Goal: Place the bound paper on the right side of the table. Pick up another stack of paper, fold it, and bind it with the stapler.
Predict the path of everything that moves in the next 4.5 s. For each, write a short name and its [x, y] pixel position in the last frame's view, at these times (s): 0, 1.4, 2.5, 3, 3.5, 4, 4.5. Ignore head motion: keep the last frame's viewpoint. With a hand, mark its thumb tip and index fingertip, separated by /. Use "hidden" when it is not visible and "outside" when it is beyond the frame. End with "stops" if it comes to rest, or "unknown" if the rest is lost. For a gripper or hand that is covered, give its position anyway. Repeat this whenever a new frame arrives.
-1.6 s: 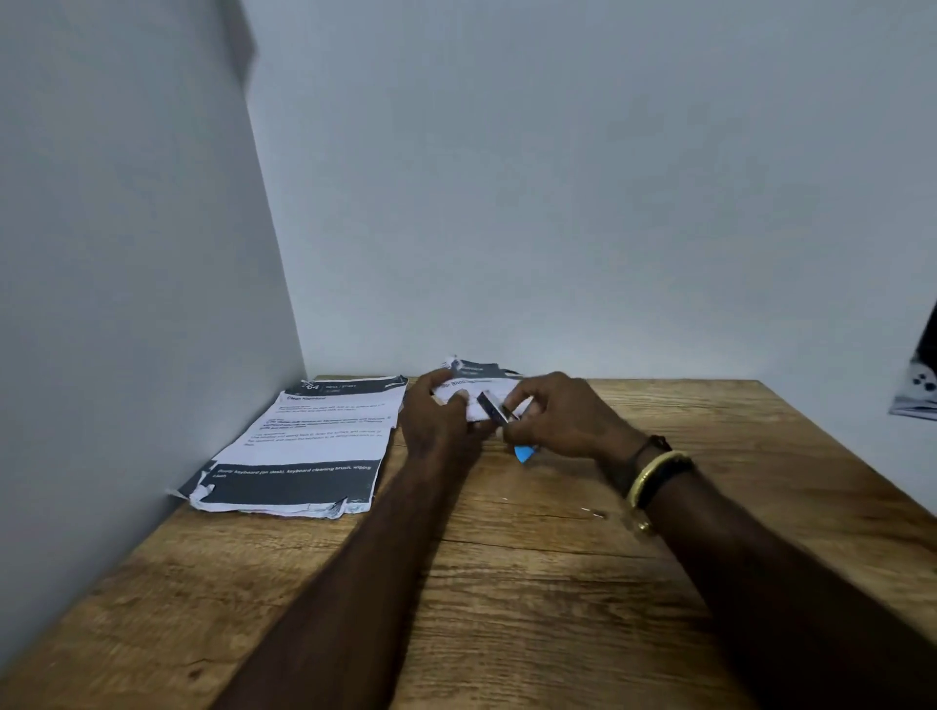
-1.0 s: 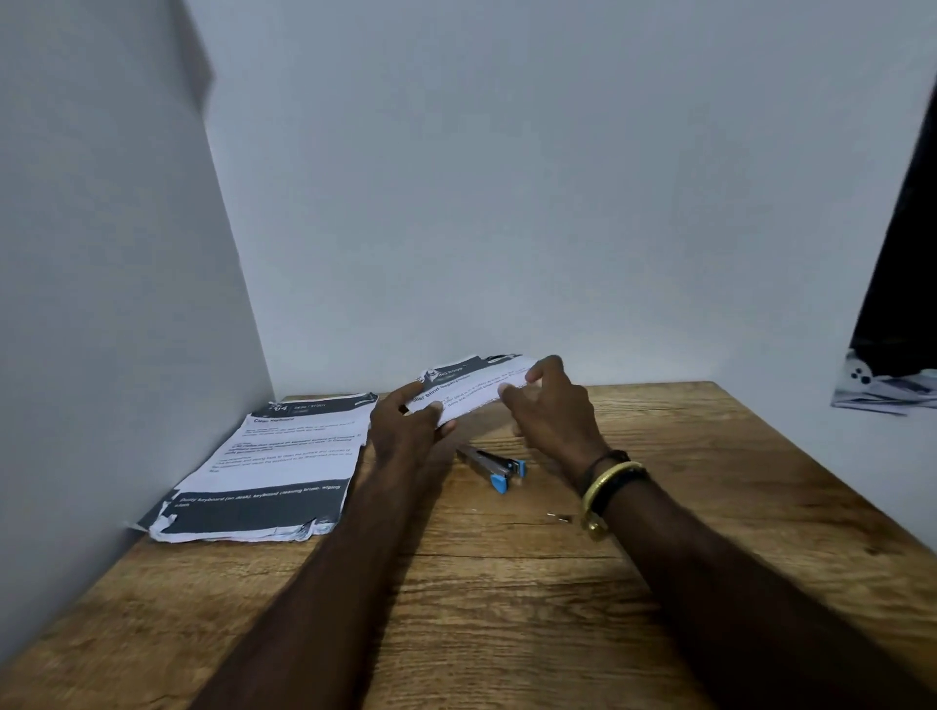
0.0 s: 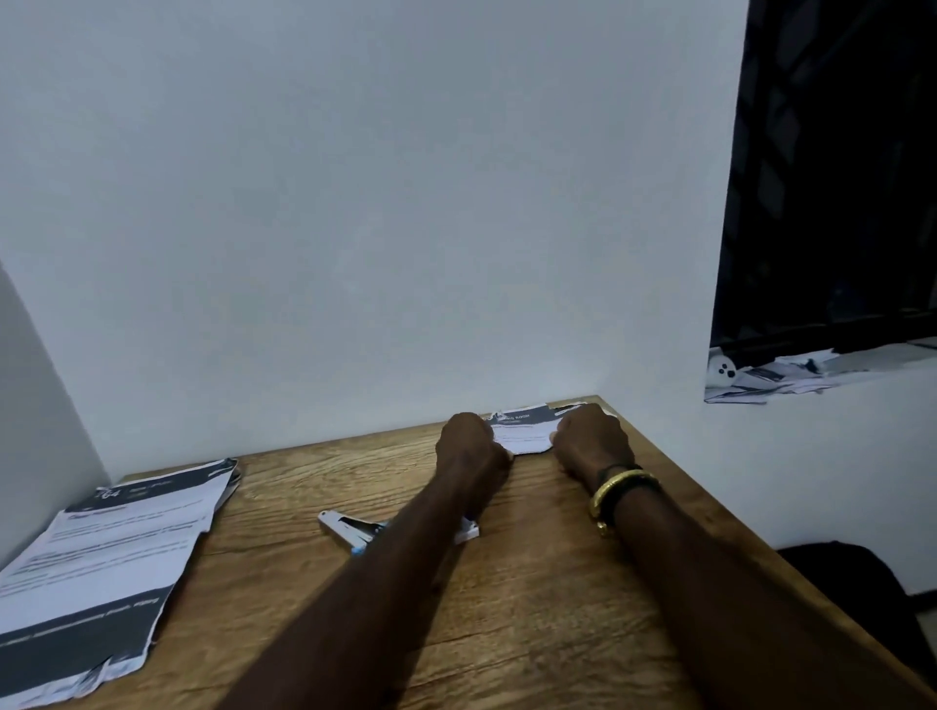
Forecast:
printed paper stack numbered 64: [105, 574] [105, 574] [117, 503] [208, 458] [348, 447] [400, 487] [388, 461]
left hand: [508, 456]/[495, 454] [185, 500]/[184, 523] [90, 491]/[87, 456] [170, 439]/[184, 445] [244, 462]/[254, 439] [304, 467]/[302, 460] [273, 430]/[267, 433]
right hand: [562, 432]/[561, 427] [211, 519]/[213, 513] [171, 509]/[181, 507] [256, 476]/[262, 475] [396, 455]/[397, 451] [431, 449]/[435, 409] [423, 403]/[431, 408]

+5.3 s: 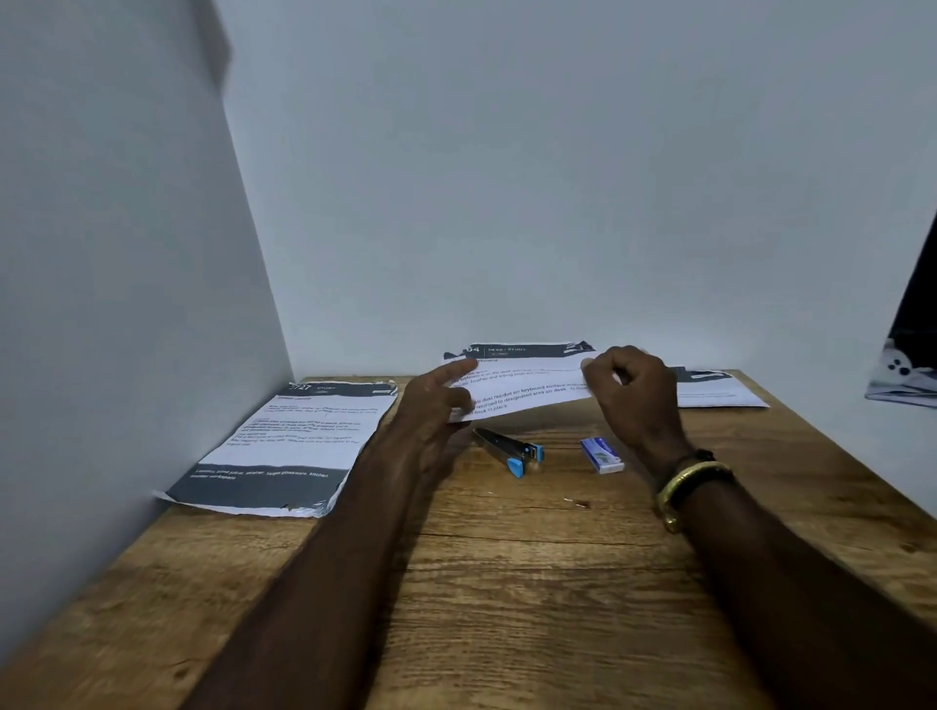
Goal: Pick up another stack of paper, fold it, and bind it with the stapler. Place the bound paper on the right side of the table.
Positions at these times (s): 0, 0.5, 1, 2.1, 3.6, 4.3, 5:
printed paper stack numbered 64: [524, 379] [516, 390] [508, 395] [517, 422] [492, 385] [530, 371] [677, 368]
silver and blue stapler: [508, 449] [506, 457] [513, 439] [511, 341] [501, 463] stops
left hand: [473, 407]/[480, 366] [470, 410]/[467, 371] [466, 407]/[462, 374] [482, 423]/[492, 388] [449, 392]/[440, 373] [499, 386]/[479, 376] [649, 396]/[614, 378]
right hand: [587, 363]/[591, 383] [491, 446]/[530, 445] [531, 441]/[533, 449] [508, 353]/[506, 343] [511, 478]/[520, 466] [562, 388]/[567, 382] [705, 386]/[704, 376]

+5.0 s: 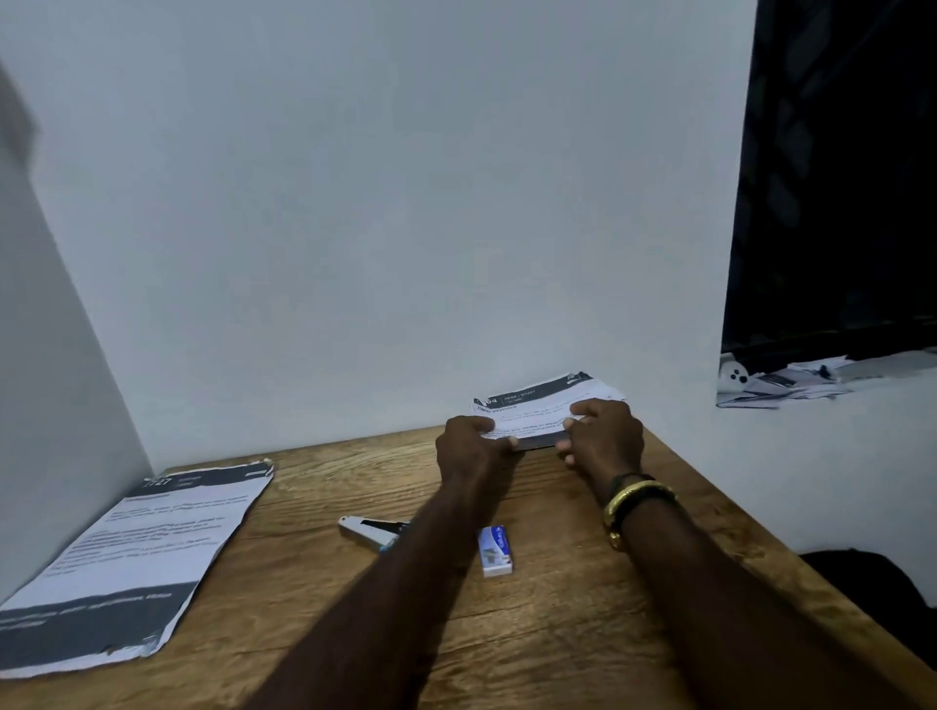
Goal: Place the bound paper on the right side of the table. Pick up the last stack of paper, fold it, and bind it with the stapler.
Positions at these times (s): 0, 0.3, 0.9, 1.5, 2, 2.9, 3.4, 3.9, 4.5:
printed paper stack numbered 64: [542, 410] [550, 420] [549, 429] stops
printed paper stack numbered 2727: [132, 559] [132, 559] [132, 559] [132, 559] [132, 559] [162, 535] [299, 476] [399, 477] [412, 493]
left hand: [521, 441]/[490, 426] [530, 447]/[505, 434] [508, 412]/[512, 419] [329, 440]/[337, 444] [202, 494]/[210, 497] [210, 477]/[222, 475] [261, 457]/[263, 450] [332, 464]/[330, 451] [343, 452]/[332, 457]
right hand: [571, 422]/[570, 413] [578, 428]/[579, 440] [542, 415]/[538, 427] [345, 442]/[338, 458] [230, 516]/[247, 509] [254, 493]/[247, 469] [377, 458]/[363, 428] [445, 454]/[447, 438] [448, 429]/[457, 430]

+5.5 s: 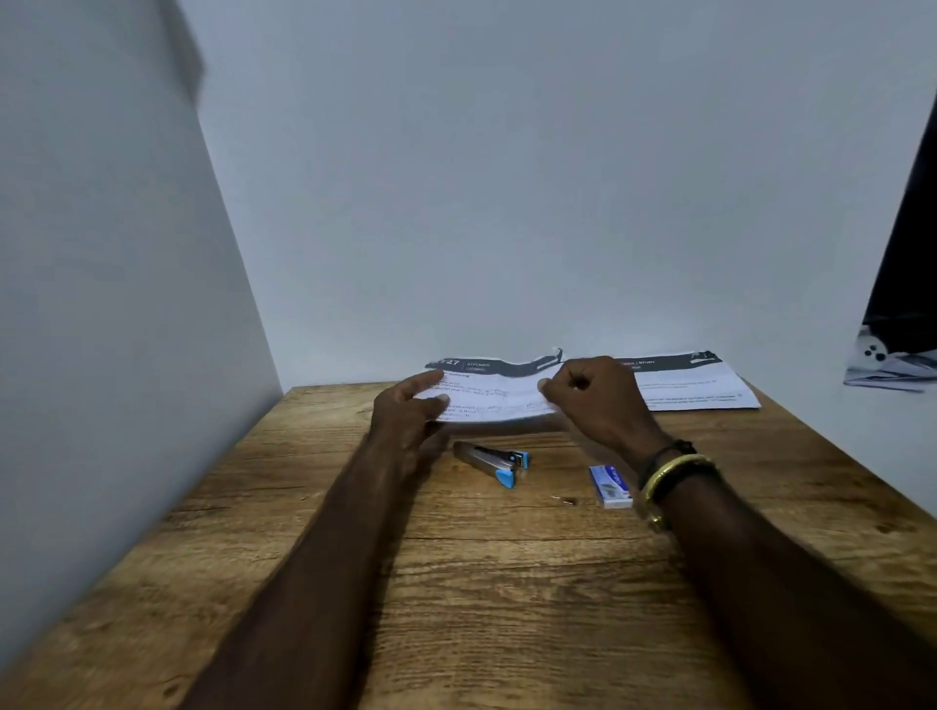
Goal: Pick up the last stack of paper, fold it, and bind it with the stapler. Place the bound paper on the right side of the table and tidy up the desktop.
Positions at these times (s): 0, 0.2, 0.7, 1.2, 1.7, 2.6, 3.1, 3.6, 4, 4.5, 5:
printed paper stack numbered 2727: [495, 389] [487, 399] [483, 419] [501, 436] [496, 434] [495, 433] [492, 420] [474, 408] [478, 398] [544, 358] [653, 357]
silver and blue stapler: [492, 461] [492, 461] [504, 461] [507, 351] [502, 356] [502, 356] [509, 340] [493, 480] [493, 471] stops
left hand: [450, 403]/[447, 378] [445, 421]/[438, 381] [443, 426]/[447, 397] [453, 441]/[464, 409] [452, 428]/[463, 401] [451, 428]/[462, 401] [442, 417]/[452, 393] [451, 418]/[435, 390] [452, 412]/[438, 394] [534, 407]/[496, 377] [628, 389]/[582, 360]
right hand: [544, 384]/[557, 405] [507, 429]/[532, 435] [513, 466]/[522, 470] [501, 359]/[500, 363] [497, 364]/[499, 368] [498, 366]/[501, 370] [501, 348]/[509, 353] [498, 493]/[515, 475] [512, 398]/[528, 391] [563, 378]/[568, 364] [680, 374]/[674, 363]

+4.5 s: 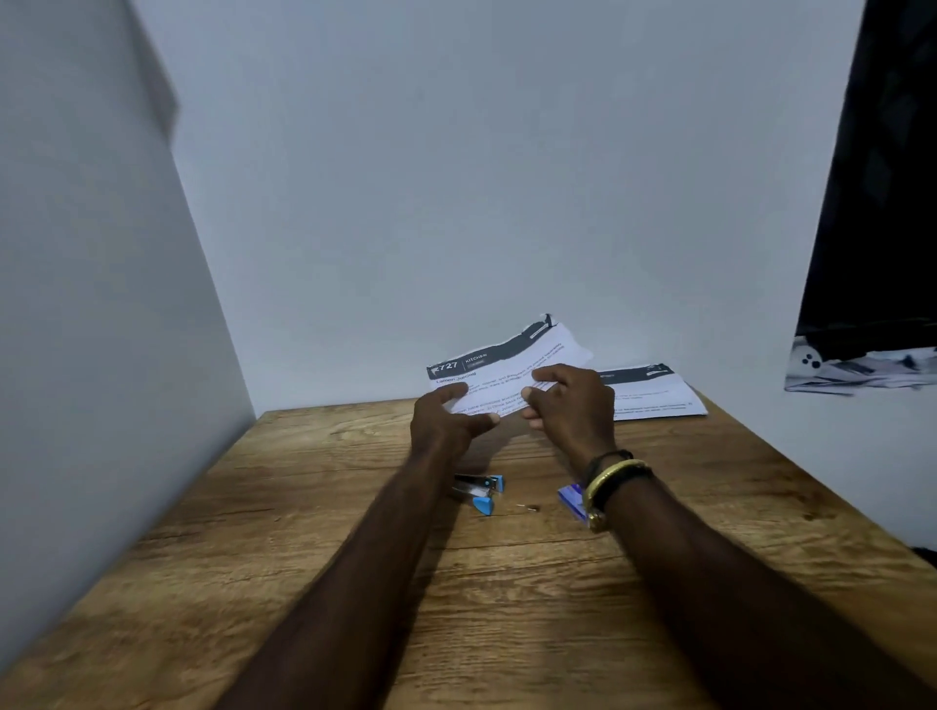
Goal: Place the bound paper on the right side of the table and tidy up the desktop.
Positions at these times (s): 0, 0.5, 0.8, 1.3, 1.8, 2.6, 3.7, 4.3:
printed paper stack numbered 2727: [507, 373] [607, 369] [625, 380] [625, 384] [625, 394] stops
silver and blue stapler: [474, 490] [474, 490] [474, 490] [474, 490] [474, 490] [486, 500] hidden [466, 457]
small blue and white staple box: [574, 502] [574, 502] [574, 502] [574, 502] [574, 502] [581, 509] [520, 466] [520, 456]
left hand: [501, 420]/[466, 393] [588, 400]/[546, 375] [605, 416]/[566, 388] [599, 412]/[571, 403] [581, 385]/[580, 390] [509, 464]/[469, 453] [485, 448]/[474, 446] [445, 384]/[430, 361]
right hand: [528, 392]/[532, 378] [634, 385]/[630, 375] [647, 398]/[642, 389] [645, 404]/[650, 404] [624, 379]/[618, 384] [546, 504]/[551, 479] [510, 444]/[516, 437] [499, 375]/[507, 371]

